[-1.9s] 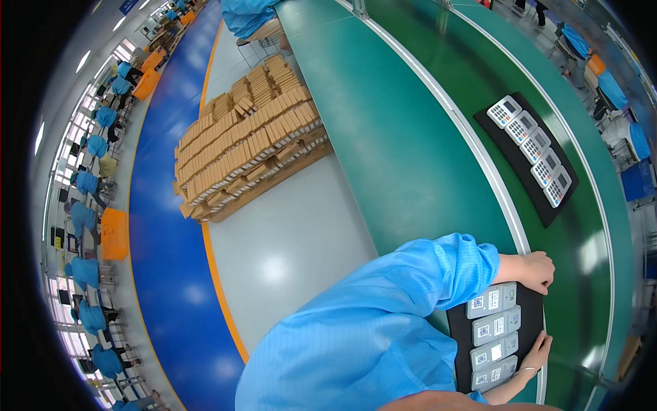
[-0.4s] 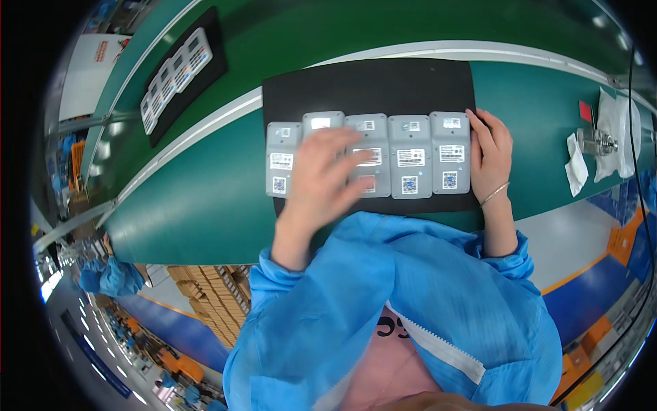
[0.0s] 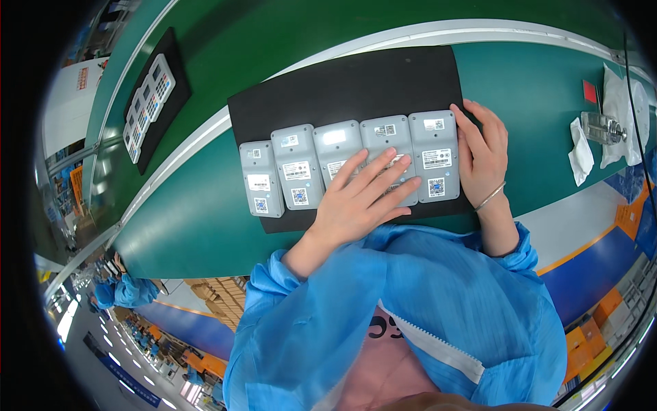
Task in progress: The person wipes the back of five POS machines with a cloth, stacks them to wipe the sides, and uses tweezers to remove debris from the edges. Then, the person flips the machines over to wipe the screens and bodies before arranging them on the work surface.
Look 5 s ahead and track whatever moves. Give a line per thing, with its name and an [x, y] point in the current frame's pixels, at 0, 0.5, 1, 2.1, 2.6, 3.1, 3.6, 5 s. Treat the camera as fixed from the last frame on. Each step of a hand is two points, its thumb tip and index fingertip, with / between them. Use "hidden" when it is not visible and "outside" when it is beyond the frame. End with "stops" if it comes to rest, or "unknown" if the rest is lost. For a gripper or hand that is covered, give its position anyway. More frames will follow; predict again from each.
white POS machine with grey back: [261, 180] [261, 180] [288, 180] [295, 170] [282, 175] [281, 176] [270, 173] [324, 151]
white POS machine with grey back: [435, 155] [435, 155] [460, 148] [469, 145] [469, 139] [456, 139] [445, 144] [414, 147]
left hand: [402, 213]/[416, 181] [329, 217]/[295, 182] [338, 221]/[281, 188] [325, 214]/[271, 187] [251, 233]/[252, 180] [246, 236]/[250, 183] [241, 219]/[240, 186] [366, 191]/[335, 138]
right hand: [463, 133]/[454, 108] [463, 132]/[458, 108] [486, 123]/[475, 103] [499, 119]/[490, 101] [498, 111]/[490, 94] [485, 112]/[476, 94] [476, 116]/[470, 95] [408, 181]/[401, 124]

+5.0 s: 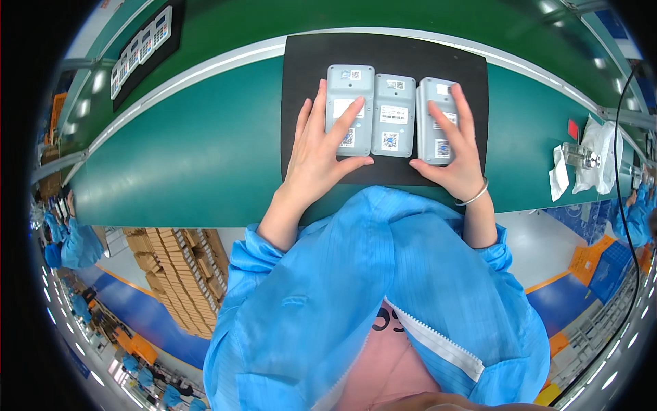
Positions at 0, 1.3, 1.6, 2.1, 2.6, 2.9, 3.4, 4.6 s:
white POS machine with grey back: [349, 109] [402, 115] [374, 176] [385, 202] [352, 166] [328, 153] [330, 139] [389, 167]
white POS machine with grey back: hidden hidden [378, 155] [391, 181] [360, 141] [326, 134] [328, 122] [401, 144]
white POS machine with grey back: [394, 115] hidden [394, 88] [403, 113] [366, 72] [322, 81] [329, 71] [417, 76]
white POS machine with grey back: [422, 123] hidden [396, 109] [405, 134] [365, 92] [312, 97] [319, 86] [418, 92]
white POS machine with grey back: [441, 120] hidden [382, 132] [396, 159] [363, 118] [325, 116] [328, 105] [407, 121]
left hand: [369, 164]/[363, 100] [370, 107]/[368, 76] [338, 102]/[365, 59] [368, 133]/[384, 84] [305, 80]/[322, 45] [291, 78]/[318, 60] [336, 159]/[303, 77] [372, 99]/[380, 52]
right hand: [413, 163]/[427, 105] [383, 139]/[409, 90] [365, 161]/[444, 91] [372, 164]/[438, 99] [361, 145]/[401, 64] [343, 141]/[334, 73] [348, 134]/[341, 67] [381, 152]/[445, 78]

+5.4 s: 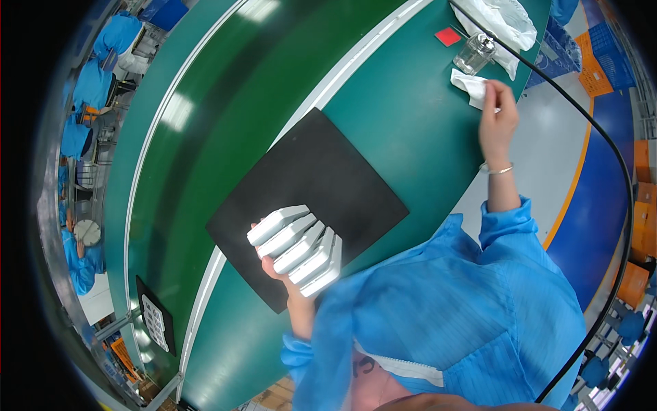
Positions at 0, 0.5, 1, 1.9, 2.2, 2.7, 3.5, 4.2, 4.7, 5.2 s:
white POS machine with grey back: [324, 275] [317, 273] [333, 276] [347, 264] [343, 263] [350, 264] [328, 254] [332, 265] [320, 277] [315, 226]
white POS machine with grey back: [313, 263] [305, 260] [318, 264] [311, 269] [309, 268] [313, 269] [290, 259] [305, 254] [305, 272] [288, 244]
white POS machine with grey back: [276, 223] [270, 224] [282, 221] [295, 198] [291, 199] [297, 199] [301, 199] [303, 210] [277, 242] [268, 230]
white POS machine with grey back: [285, 236] [287, 235] [292, 239] [284, 242] [279, 243] [284, 246] [277, 237] [284, 230] [277, 258] [262, 251]
white POS machine with grey back: [299, 250] [295, 248] [305, 251] [294, 260] [291, 260] [294, 262] [275, 254] [288, 243] [289, 266] [274, 252]
black foam mat: [306, 203] [306, 203] [306, 203] [306, 203] [306, 203] [306, 203] [306, 203] [306, 203] [307, 207] [296, 232]
white wiping cloth: [472, 87] [506, 56] [495, 68] [352, 207] [357, 207] [440, 94] stops
left hand: [261, 250]/[269, 218] [256, 254]/[270, 238] [269, 251]/[270, 218] [351, 242]/[291, 227] [349, 239]/[293, 239] [357, 242]/[281, 242] [341, 277]/[272, 224] [337, 290]/[274, 227] [312, 287]/[262, 259] [336, 253]/[264, 255]
right hand: [477, 92]/[476, 89] [512, 51]/[512, 46] [503, 43]/[496, 32] [357, 219]/[337, 221] [363, 206]/[343, 208] [374, 225]/[325, 149] [361, 230]/[305, 189] [352, 259]/[298, 191] [324, 193]/[296, 167] [345, 266]/[311, 205]

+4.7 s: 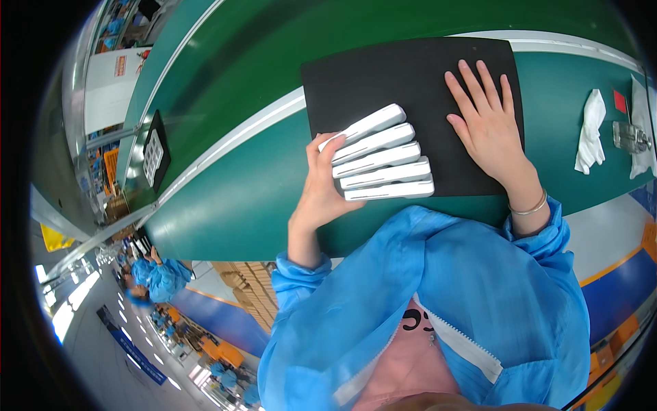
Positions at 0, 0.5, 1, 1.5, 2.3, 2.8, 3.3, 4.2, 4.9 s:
white POS machine with grey back: [389, 190] [421, 142] [469, 158] [486, 137] [488, 135] [489, 133] [505, 140] [479, 123] [477, 121]
white POS machine with grey back: [385, 176] [407, 134] [457, 139] [475, 123] [471, 154] [456, 148] [442, 134] stops
white POS machine with grey back: [363, 126] [365, 108] [416, 119] [375, 113] [347, 114] [346, 128] [344, 126] [323, 148] [319, 154]
white POS machine with grey back: [374, 144] [375, 122] [417, 135] [434, 112] [380, 135] [356, 144] stops
white POS machine with grey back: [378, 160] [390, 131] [426, 147] [442, 128] [422, 143] [398, 137] stops
black foam mat: [419, 115] [398, 131] stops
left hand: [368, 193]/[344, 133] [415, 176]/[351, 131] [425, 174]/[406, 81] [394, 153]/[374, 72] [405, 167]/[427, 97] [365, 172]/[323, 95] [348, 171]/[315, 109] [350, 182]/[297, 140] [479, 217]/[499, 210]
right hand: [451, 117]/[448, 74] [424, 197]/[450, 120] [473, 168]/[491, 99] [491, 167]/[507, 83] [467, 176]/[472, 86] [449, 178]/[453, 90] [535, 154]/[529, 124] [460, 169]/[502, 104] [462, 34]/[463, 31]

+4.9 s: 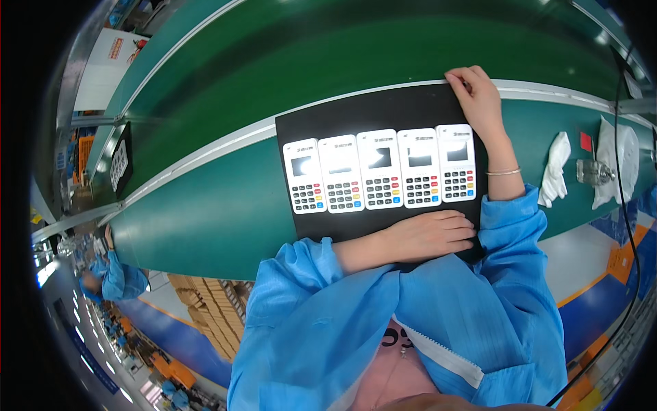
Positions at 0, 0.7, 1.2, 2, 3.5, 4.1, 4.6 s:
white wiping cloth: [555, 170] [555, 170] [555, 170] [555, 170] [382, 168] [381, 182] [534, 164]
left hand: [448, 247]/[468, 240] [458, 252]/[464, 249] [454, 255]/[466, 248] [453, 257]/[466, 246] [463, 247]/[467, 241] [460, 248]/[466, 242] [455, 249]/[467, 240]
right hand: [449, 79]/[450, 76] [452, 84]/[457, 83] [452, 82]/[454, 80] [449, 78]/[453, 75] [402, 175]/[387, 167] [408, 181]/[396, 177] [543, 165]/[551, 155]

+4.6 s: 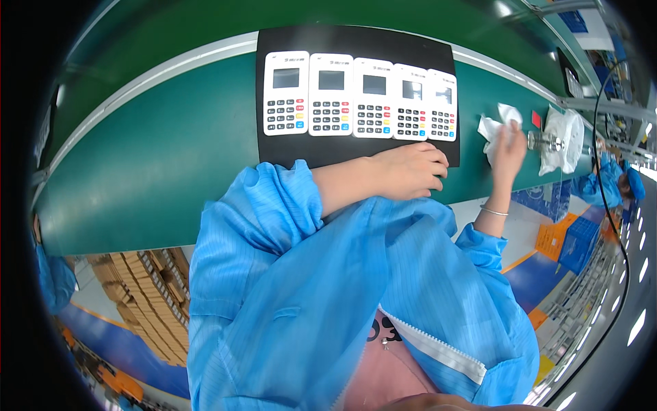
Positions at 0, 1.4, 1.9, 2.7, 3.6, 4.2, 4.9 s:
white wiping cloth: [497, 127] [446, 35] [437, 37] [447, 38] [447, 39] [440, 39] [434, 35]
left hand: [427, 197]/[438, 189] [420, 149]/[424, 139] [422, 140]/[425, 126] [398, 159]/[407, 146] [395, 180]/[409, 165] [408, 205]/[428, 191] [410, 203]/[440, 189]
right hand: [502, 131]/[509, 124] [454, 24]/[453, 24] [445, 38]/[443, 33] [433, 41]/[439, 33] [431, 39]/[439, 36] [426, 37]/[430, 29] [422, 29]/[430, 18]

